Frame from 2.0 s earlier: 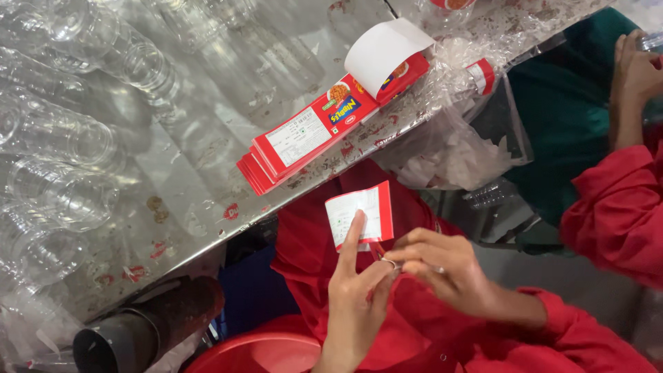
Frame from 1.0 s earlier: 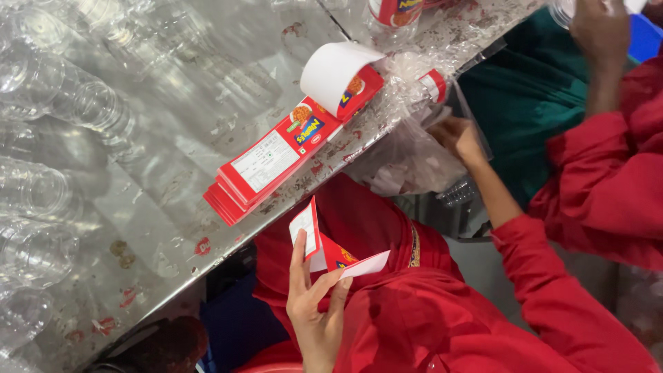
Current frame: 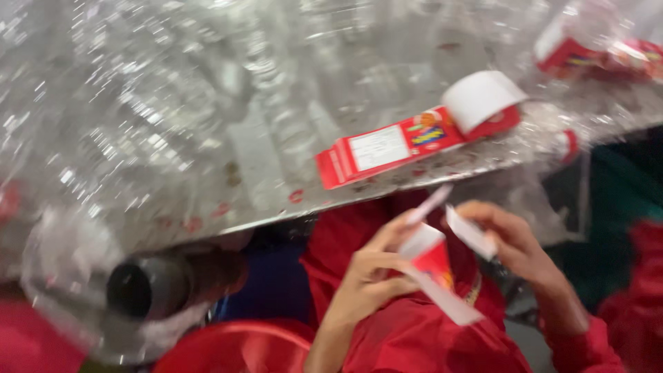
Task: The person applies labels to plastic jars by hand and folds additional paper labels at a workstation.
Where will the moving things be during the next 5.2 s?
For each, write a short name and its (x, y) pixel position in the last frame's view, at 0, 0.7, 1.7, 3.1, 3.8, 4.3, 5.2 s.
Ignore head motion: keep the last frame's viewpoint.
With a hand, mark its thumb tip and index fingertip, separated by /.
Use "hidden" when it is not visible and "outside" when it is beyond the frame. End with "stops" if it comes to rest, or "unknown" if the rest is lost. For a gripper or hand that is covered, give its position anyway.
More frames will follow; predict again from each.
red Nibbles label: (433, 261) (404, 254) (498, 265) (485, 350) (484, 344) (453, 240) (454, 238)
clear plastic jar: hidden hidden hidden (475, 332) (500, 349) (477, 231) (476, 236)
white backing paper scraps: (471, 233) (537, 209) hidden hidden hidden hidden hidden
left hand: (418, 296)/(421, 279) (377, 280)/(381, 278) (459, 311)/(474, 284) (438, 353)/(422, 334) (419, 352)/(436, 324) (417, 279)/(383, 248) (415, 288)/(403, 241)
right hand: (485, 239)/(465, 221) (569, 187)/(552, 188) (481, 281)/(474, 271) (472, 361)/(470, 305) (480, 309)/(440, 263) (455, 271)/(472, 247) (451, 285)/(464, 283)

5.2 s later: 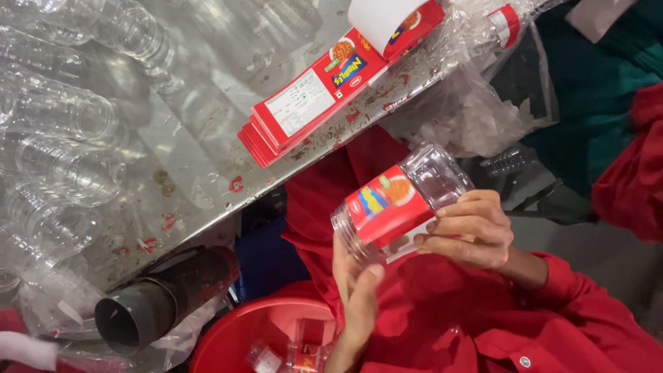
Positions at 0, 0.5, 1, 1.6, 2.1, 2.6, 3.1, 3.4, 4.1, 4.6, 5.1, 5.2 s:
red Nibbles label: (385, 207) (393, 198) (289, 14) (280, 12) stops
clear plastic jar: (402, 202) (396, 200) (272, 1) outside stops
red Nibbles label: hidden hidden (410, 164) (418, 225) (373, 201) (360, 180) (306, 220) (394, 211) (393, 211) (388, 213) (486, 196) (483, 195)
white backing paper scraps: hidden hidden hidden hidden (414, 233) (546, 221) (490, 228) (454, 232) (525, 162) hidden hidden hidden
left hand: (373, 262)/(356, 212) (405, 248)/(392, 240) (284, 11)/outside (390, 209)/(390, 207) (411, 259)/(411, 255) (376, 254)/(382, 243) (348, 251)/(249, 235) (404, 261)/(402, 251) (403, 248)/(398, 245) (396, 244)/(391, 236) (237, 52)/outside outside
right hand: (413, 245)/(421, 242) (401, 231)/(401, 179) (438, 191)/(443, 180) (437, 226)/(468, 193) (418, 265)/(416, 243) (529, 198)/(525, 210) (407, 219)/(406, 212) (417, 244)/(417, 231) (555, 125)/(521, 141) (494, 100)/(503, 86) (548, 150)/(548, 156) (555, 152)/(557, 155)

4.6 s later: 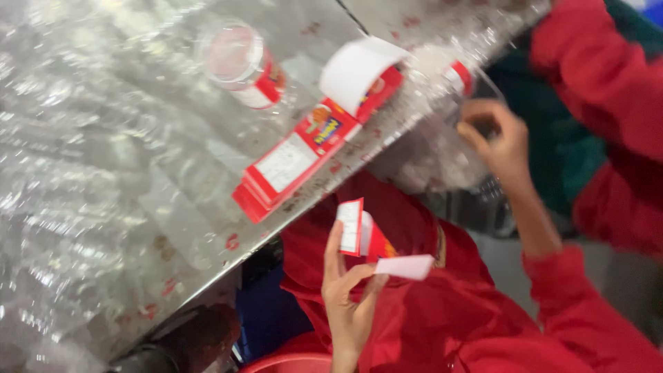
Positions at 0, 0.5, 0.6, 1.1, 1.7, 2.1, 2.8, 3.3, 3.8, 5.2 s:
red Nibbles label: (373, 240) (460, 217) (459, 216) (528, 216) (421, 338) (445, 338) (356, 227) (370, 224) (260, 101) (235, 107)
clear plastic jar: hidden hidden hidden (132, 90) (411, 319) (425, 330) (360, 223) (366, 227) (231, 90) (218, 95)
red Nibbles label: hidden hidden hidden hidden hidden hidden hidden hidden (403, 192) (368, 222)
left hand: (384, 270)/(378, 262) (226, 109)/(199, 65) (213, 59)/(212, 11) (151, 135)/(128, 127) (402, 335)/(388, 320) (393, 368)/(398, 330) (341, 262)/(335, 233) (390, 281)/(379, 274) (256, 100)/(235, 64) (374, 279)/(376, 266)
right hand: (459, 130)/(465, 117) (511, 170)/(513, 175) (519, 171)/(522, 173) (547, 185)/(548, 174) (431, 324)/(411, 279) (434, 301)/(407, 259) (391, 257)/(392, 255) (394, 253)/(396, 191) (411, 215)/(414, 212) (464, 232)/(446, 231)

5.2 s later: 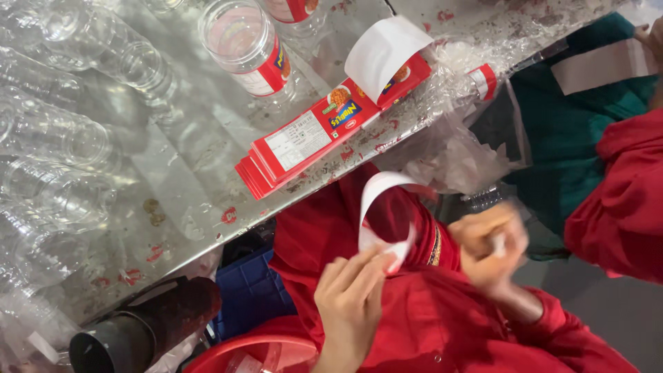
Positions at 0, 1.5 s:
red Nibbles label: (381, 212) (376, 235)
right hand: (480, 235)/(459, 231) (504, 174)/(482, 177)

